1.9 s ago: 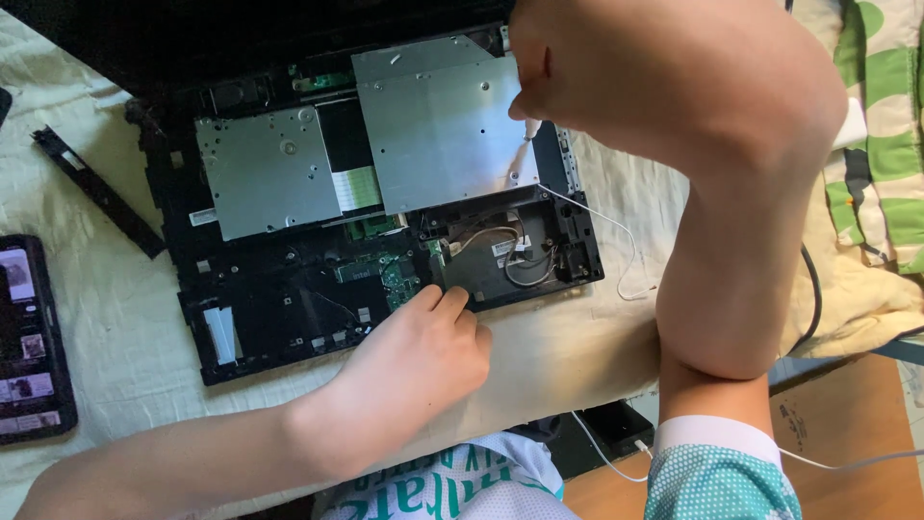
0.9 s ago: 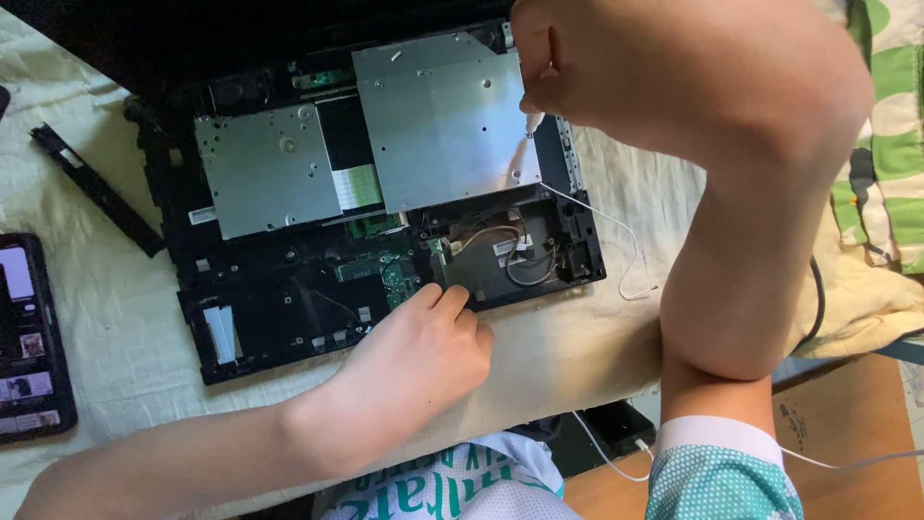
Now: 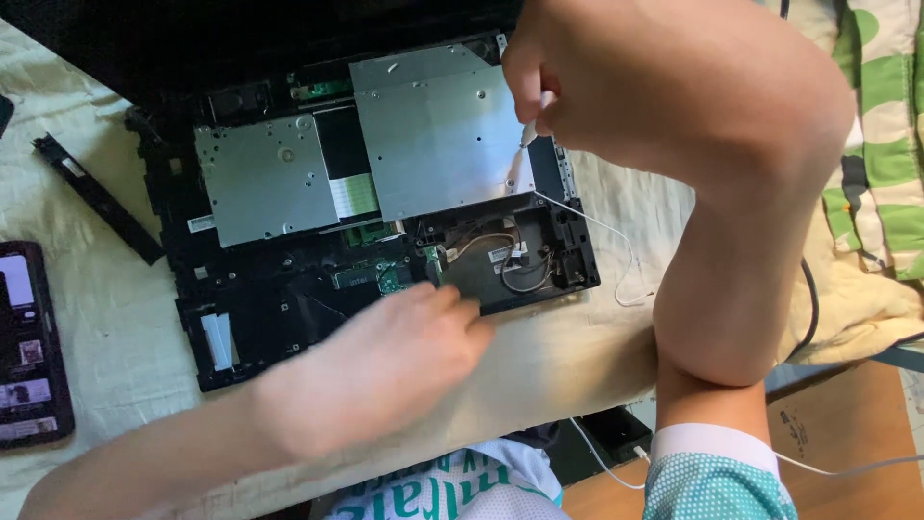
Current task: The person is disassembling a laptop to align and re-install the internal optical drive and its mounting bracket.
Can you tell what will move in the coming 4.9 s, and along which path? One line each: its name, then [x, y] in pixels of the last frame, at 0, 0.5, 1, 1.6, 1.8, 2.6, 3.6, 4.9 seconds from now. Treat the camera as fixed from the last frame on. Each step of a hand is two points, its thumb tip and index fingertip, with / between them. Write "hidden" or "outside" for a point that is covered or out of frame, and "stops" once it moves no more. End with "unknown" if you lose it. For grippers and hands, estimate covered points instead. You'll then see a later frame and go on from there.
left hand: [442, 359]/[463, 355] [549, 143]/[548, 127] [556, 138]/[556, 140] [557, 141]/[567, 133] [564, 148]/[550, 143] [557, 140]/[540, 125] [542, 146]/[514, 143] [542, 158]/[541, 139]
right hand: [581, 112]/[571, 135] [587, 115]/[606, 99] [591, 103]/[582, 44] [604, 99]/[619, 70] [538, 115]/[616, 100] [598, 89]/[636, 82] [539, 129]/[592, 129] [605, 113]/[563, 146]

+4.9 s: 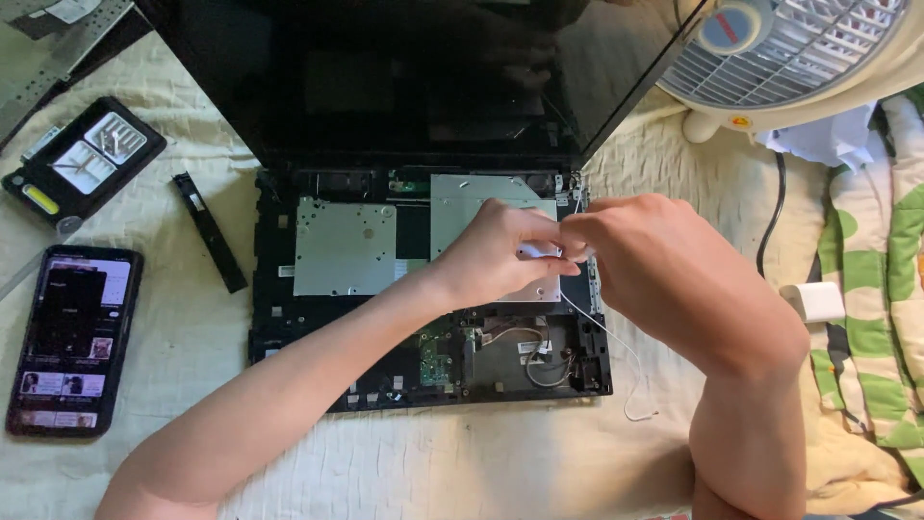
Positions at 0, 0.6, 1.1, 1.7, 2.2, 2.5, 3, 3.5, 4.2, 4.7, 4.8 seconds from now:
small white screwdriver: [567, 251] [568, 250] [616, 208] [429, 238] [342, 253] [340, 258] [333, 266] [338, 254] [336, 258] [357, 252] [361, 253]
left hand: [575, 273]/[578, 259] [557, 268]/[562, 260] [567, 238]/[571, 233] [310, 244]/[329, 265] [293, 278]/[291, 262] [289, 256]/[302, 253] [295, 263]/[306, 254] [280, 244]/[311, 249] [284, 246]/[310, 245] [281, 259]/[302, 249] [282, 263]/[305, 255]
right hand: [633, 254]/[597, 271] [639, 241]/[624, 275] [646, 210]/[643, 229] [409, 262]/[419, 236] [348, 269]/[353, 245] [353, 270]/[344, 250] [343, 281]/[326, 259] [348, 263]/[329, 246] [346, 265]/[329, 240] [357, 245]/[349, 235] [364, 241]/[355, 250]

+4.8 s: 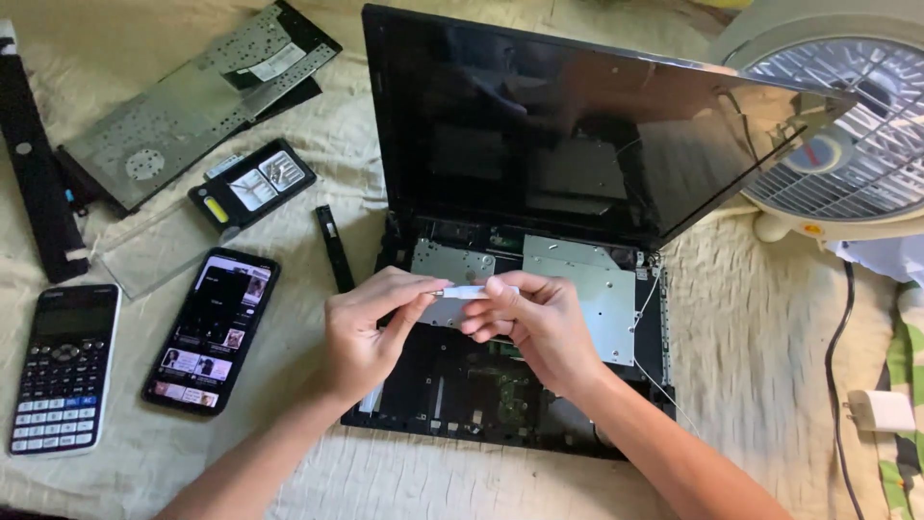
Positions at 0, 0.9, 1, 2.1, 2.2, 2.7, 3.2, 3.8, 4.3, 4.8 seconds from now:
small white screwdriver: [478, 292] [490, 301] [499, 294] [478, 312] [477, 313] [493, 294] [499, 295] stops
left hand: [430, 289]/[448, 286] [454, 317]/[467, 301] [462, 329]/[456, 266] [434, 293]/[450, 294] [435, 292]/[451, 293] [458, 324]/[461, 315] [459, 312]/[451, 317] [451, 306]/[446, 318] stops
right hand: [485, 282]/[471, 288] [494, 280]/[489, 287] [493, 288]/[496, 280] [453, 312]/[461, 316] [451, 314]/[460, 316] [477, 291]/[482, 292] [481, 289]/[485, 290] [484, 292]/[486, 294] stops

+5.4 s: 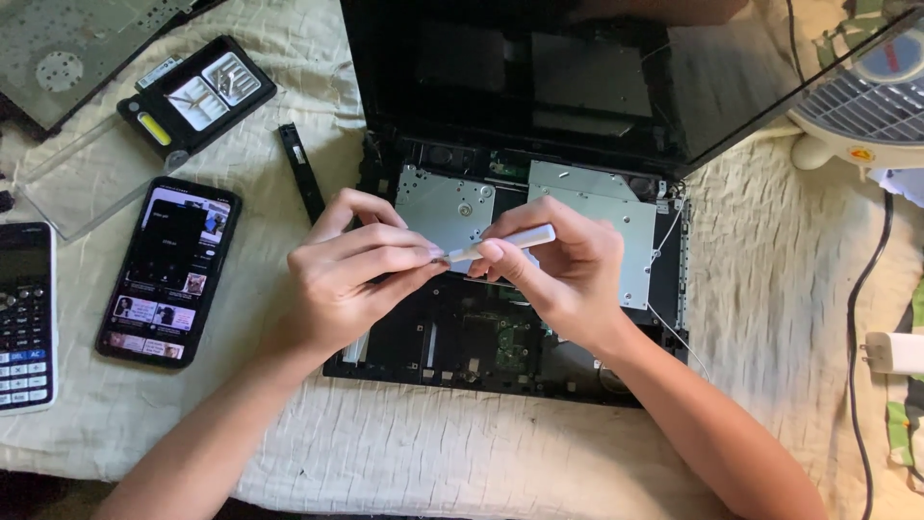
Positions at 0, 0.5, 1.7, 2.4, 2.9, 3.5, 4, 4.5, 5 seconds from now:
small white screwdriver: [505, 244] [499, 251] [474, 253] [464, 253] [453, 263] [447, 257] [442, 252] [433, 262] [435, 259]
left hand: [442, 250]/[438, 263] [441, 249]/[437, 262] [439, 258]/[449, 251] [456, 273]/[448, 249] [457, 277]/[464, 253] [454, 265]/[454, 273] [445, 262]/[443, 261] [444, 274]/[442, 281] [444, 259]/[437, 255]
right hand: [480, 245]/[486, 239] [478, 255]/[482, 249] [441, 263]/[469, 257] [432, 271]/[475, 260] [458, 259]/[463, 252] [470, 260]/[446, 256] [434, 253]/[463, 266] [443, 260]/[452, 263] [432, 269]/[427, 240]

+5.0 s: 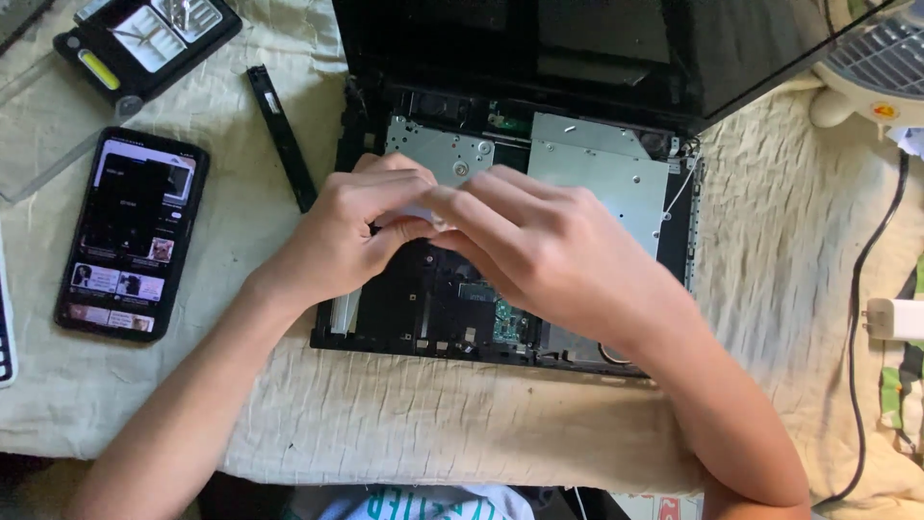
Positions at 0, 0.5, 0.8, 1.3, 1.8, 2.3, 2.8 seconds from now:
left hand: [446, 222]/[439, 218] [436, 225]/[437, 236] [444, 231]/[447, 235] [438, 225]/[446, 229] [443, 234]/[452, 232] [434, 227]/[456, 220] [442, 240]/[452, 237]
right hand: [434, 235]/[429, 201] [484, 214]/[450, 229] [465, 210]/[465, 226] [429, 239]/[424, 183] [467, 212]/[446, 227] [443, 218]/[460, 241] [483, 226]/[456, 245]

